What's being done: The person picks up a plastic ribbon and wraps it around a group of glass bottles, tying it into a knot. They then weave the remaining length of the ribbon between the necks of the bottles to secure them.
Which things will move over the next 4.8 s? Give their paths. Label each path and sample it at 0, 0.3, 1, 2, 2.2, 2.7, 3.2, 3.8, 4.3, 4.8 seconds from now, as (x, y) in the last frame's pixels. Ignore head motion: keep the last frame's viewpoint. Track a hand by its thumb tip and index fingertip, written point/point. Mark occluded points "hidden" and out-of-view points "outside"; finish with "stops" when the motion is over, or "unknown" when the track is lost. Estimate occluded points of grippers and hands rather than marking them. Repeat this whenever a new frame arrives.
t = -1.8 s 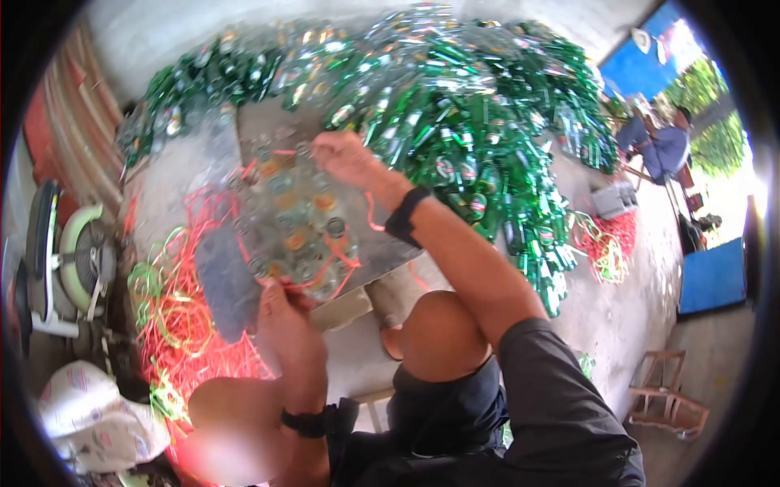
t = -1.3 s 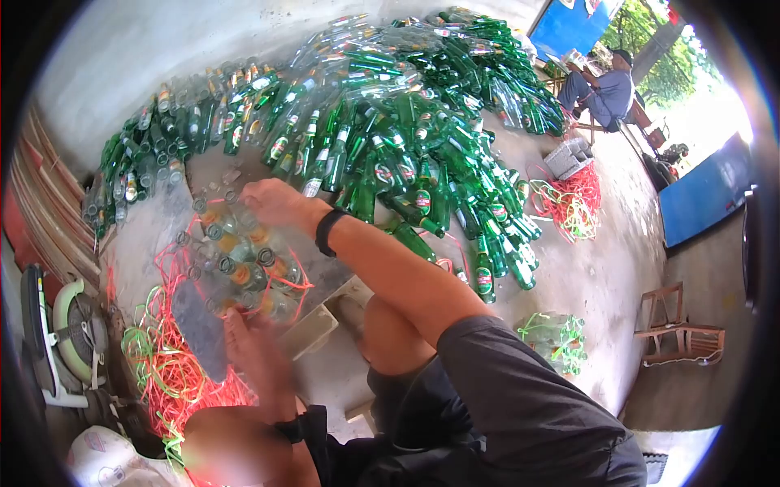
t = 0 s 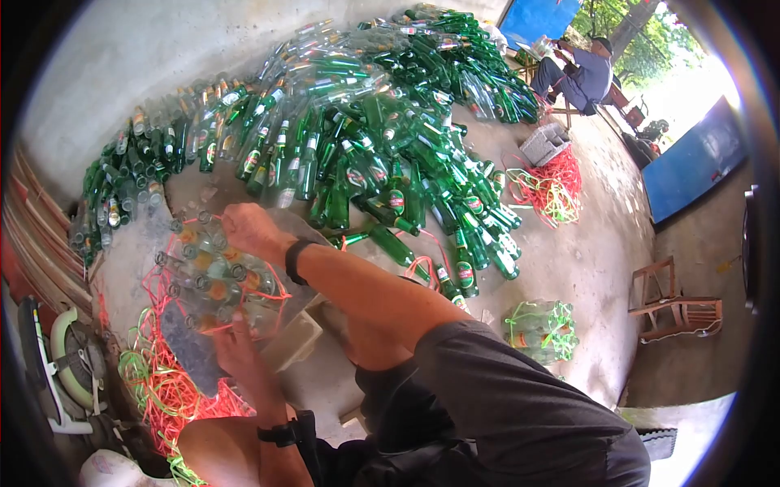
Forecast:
red plastic ribbon: (174, 233) (175, 234) (175, 235) (181, 237) (181, 237) (176, 245) (237, 323) stops
left hand: (234, 315)/(240, 321) (234, 315)/(240, 319) (248, 333)/(246, 333) (274, 301)/(247, 288) (273, 298)/(248, 285) (265, 291)/(247, 283) (256, 283)/(244, 276) (257, 285)/(240, 277) (257, 288)/(239, 278) (249, 287)/(235, 274)
right hand: (226, 224)/(231, 226) (228, 224)/(229, 225) (227, 222)/(229, 225) (229, 229)/(231, 228) (229, 230)/(232, 230) (231, 235)/(233, 237) (240, 224)/(235, 226) (242, 229)/(243, 229) (248, 244)/(249, 239) (266, 268)/(263, 262)

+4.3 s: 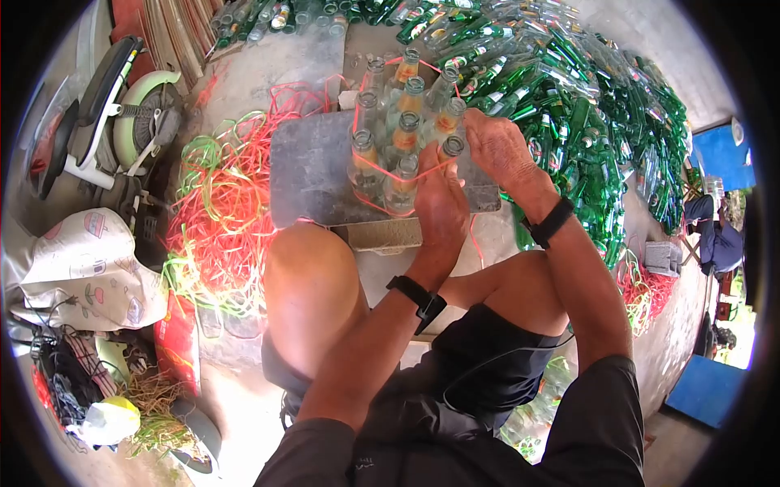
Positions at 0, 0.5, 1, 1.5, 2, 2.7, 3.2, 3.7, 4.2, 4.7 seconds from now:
left hand: (453, 168)/(442, 146) (450, 161)/(440, 139) (447, 157)/(447, 142) (441, 158)/(452, 147) (451, 167)/(453, 159) (449, 165)/(445, 142) (450, 166)/(445, 143) (451, 164)/(450, 146) (457, 172)/(444, 145) (454, 180)/(463, 184)
right hand: (469, 126)/(473, 124) (479, 159)/(481, 153) (473, 186)/(471, 180) (461, 186)/(460, 180) (445, 165)/(444, 159) (442, 129)/(456, 124) (462, 134)/(464, 138) (475, 144)/(472, 147) (479, 161)/(479, 158) (476, 191)/(479, 192)

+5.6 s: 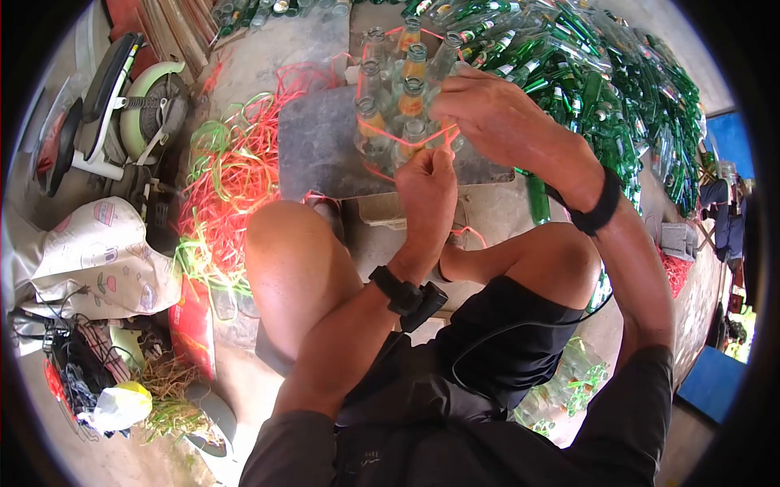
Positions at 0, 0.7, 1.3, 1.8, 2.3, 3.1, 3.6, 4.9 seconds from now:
left hand: (444, 148)/(454, 168) (430, 146)/(441, 165) (430, 152)/(444, 162) (436, 148)/(451, 152) (435, 146)/(454, 153) (448, 143)/(466, 152) (445, 135)/(463, 148) (441, 144)/(459, 156)
right hand: (460, 116)/(451, 119) (441, 132)/(449, 129) (435, 122)/(427, 120) (448, 115)/(443, 116) (438, 110)/(444, 116) (452, 80)/(427, 73) (441, 92)/(415, 73) (419, 91)/(408, 77)

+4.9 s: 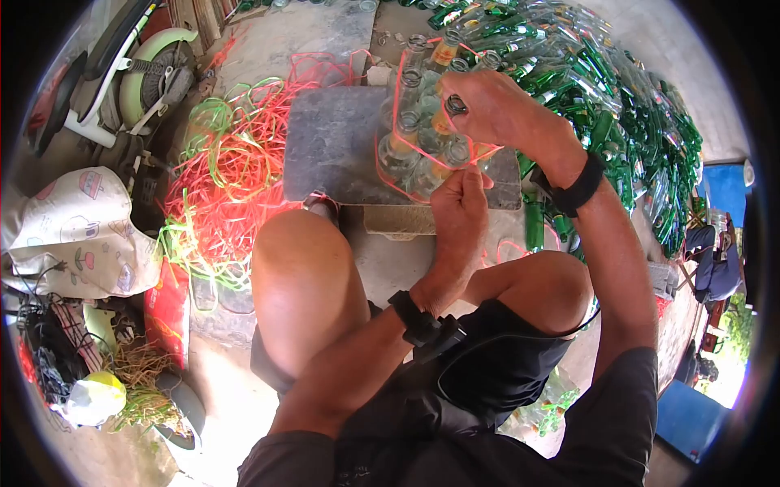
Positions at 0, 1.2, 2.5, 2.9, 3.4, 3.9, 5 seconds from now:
red plastic ribbon: (456, 168) (459, 166) (481, 146) (480, 135) (465, 128) stops
left hand: (476, 171)/(489, 187) (465, 180)/(474, 187) (471, 162)/(460, 170) (475, 145)/(459, 147) (457, 124)/(440, 119) (445, 128)/(432, 124) (427, 149)/(427, 144)
right hand: (460, 112)/(452, 95) (497, 147)/(488, 122) (494, 148)/(491, 132) (489, 149)/(489, 132) (486, 148)/(480, 133) (488, 146)/(482, 135) (485, 149)/(486, 135)

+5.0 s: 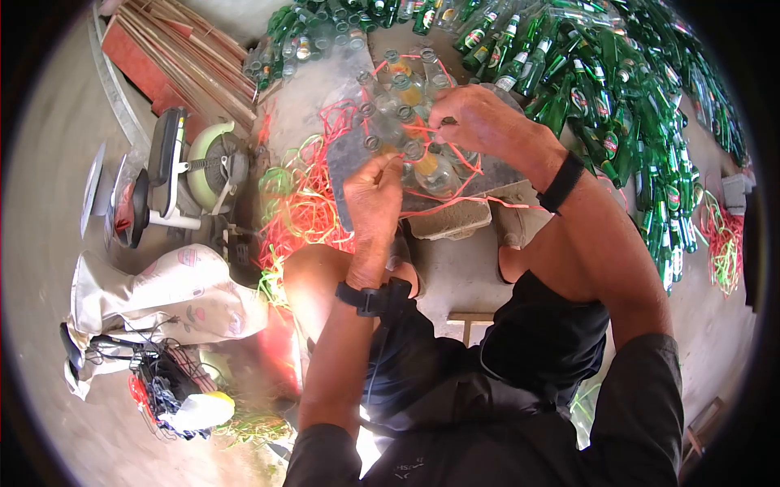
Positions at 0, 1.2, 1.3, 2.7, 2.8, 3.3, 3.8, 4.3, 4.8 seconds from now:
red plastic ribbon: (414, 131) (402, 160) (402, 159) (408, 153) (408, 153) (407, 151) (408, 142) stops
left hand: (396, 159)/(399, 155) (403, 163)/(409, 161) (403, 161)/(408, 160) (404, 156)/(411, 163) (404, 156)/(412, 163) (404, 156)/(415, 164) (403, 154)/(417, 161) stops
right hand: (443, 136)/(439, 124) (410, 130)/(400, 130) (410, 136)/(402, 139) (420, 132)/(412, 137) (418, 132)/(410, 135) (418, 126)/(412, 123) (415, 99)/(422, 87) (408, 92)/(418, 90) (405, 100)/(413, 104)

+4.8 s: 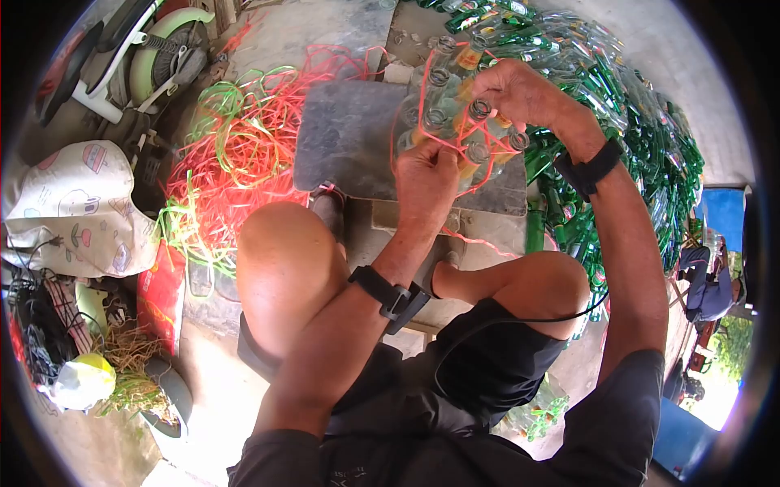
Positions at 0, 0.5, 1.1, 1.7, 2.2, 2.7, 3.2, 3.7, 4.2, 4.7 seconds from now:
left hand: (448, 147)/(458, 154) (434, 150)/(443, 156) (424, 150)/(428, 155) (428, 149)/(423, 155) (450, 128)/(443, 130) (441, 103)/(437, 104) (422, 110)/(418, 107) (419, 112)/(421, 107) (418, 114)/(416, 110) (408, 118)/(401, 115)
right hand: (481, 95)/(483, 103) (483, 101)/(481, 108) (469, 166)/(470, 133) (485, 163)/(485, 143) (481, 165)/(480, 140) (482, 167)/(468, 150) (485, 162)/(481, 145) (483, 159)/(482, 149) (485, 165)/(487, 150) (480, 166)/(483, 143)

